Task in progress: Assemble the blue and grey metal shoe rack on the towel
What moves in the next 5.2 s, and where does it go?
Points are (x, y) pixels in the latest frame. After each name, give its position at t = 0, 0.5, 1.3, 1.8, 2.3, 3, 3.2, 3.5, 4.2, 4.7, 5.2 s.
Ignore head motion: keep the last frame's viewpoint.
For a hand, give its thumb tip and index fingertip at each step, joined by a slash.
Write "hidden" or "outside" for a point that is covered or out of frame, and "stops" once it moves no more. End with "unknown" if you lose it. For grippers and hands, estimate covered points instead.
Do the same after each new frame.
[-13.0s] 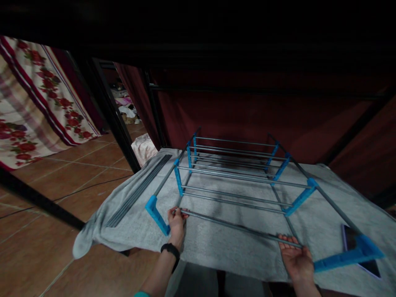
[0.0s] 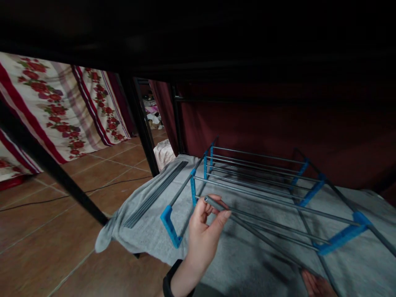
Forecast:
grey metal rod: (263, 238) (274, 263) (223, 201) (250, 217) (232, 226) (234, 227) (239, 229) (241, 231) (242, 236) (245, 240) (253, 248)
left hand: (228, 210)/(219, 202) (250, 244)/(242, 232) (249, 222)/(248, 213) (249, 222)/(253, 217) (240, 232)/(252, 228) (218, 222)/(222, 220) (208, 218)/(210, 216) (199, 212)/(198, 210) (196, 214)/(191, 211) (196, 217)/(192, 216) (198, 217)/(190, 218)

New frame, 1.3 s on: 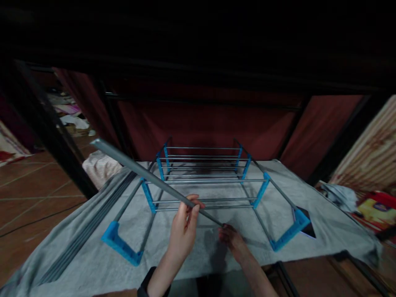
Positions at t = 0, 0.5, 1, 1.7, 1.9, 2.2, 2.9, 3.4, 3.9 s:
grey metal rod: (179, 196) (203, 201) (192, 216) (195, 216) (199, 217) (202, 218) (203, 222) (206, 224) (213, 227)
left hand: (197, 204)/(197, 198) (202, 206)/(206, 200) (200, 218)/(210, 211) (180, 219)/(184, 216) (170, 220)/(172, 217) (159, 218)/(158, 217) (156, 221)/(150, 221) (156, 224)/(151, 226) (158, 223)/(150, 228)
right hand: (224, 227)/(225, 226) (236, 219)/(235, 217) (251, 208)/(251, 204) (257, 210)/(262, 210) (257, 214)/(264, 215) (257, 218)/(263, 221) (257, 219)/(266, 221) (260, 222)/(269, 226) (264, 225)/(269, 226)

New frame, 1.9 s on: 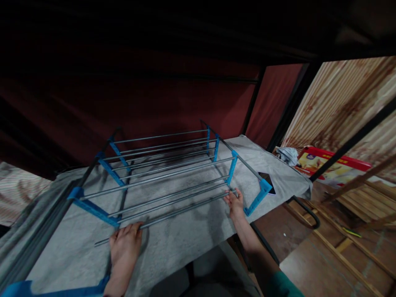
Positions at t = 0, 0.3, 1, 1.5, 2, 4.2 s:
grey metal rod: (173, 214) (176, 214) (179, 217) (183, 218) (190, 218) (196, 217)
left hand: (138, 230)/(141, 225) (121, 233)/(121, 231) (119, 238)/(109, 241) (119, 241)/(113, 245) (122, 240)/(112, 249) (129, 248)/(134, 235)
right hand: (230, 192)/(236, 190) (230, 195)/(236, 195) (231, 196)/(238, 195) (234, 197)/(241, 198) (237, 199)/(241, 197) (241, 197)/(237, 199)

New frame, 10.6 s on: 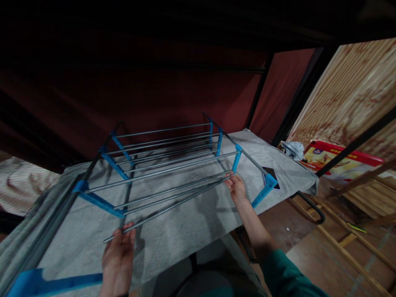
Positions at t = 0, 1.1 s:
grey metal rod: (177, 205) (192, 207)
left hand: (125, 228)/(122, 231) (132, 224)/(127, 225)
right hand: (230, 176)/(233, 175) (234, 195)/(239, 190)

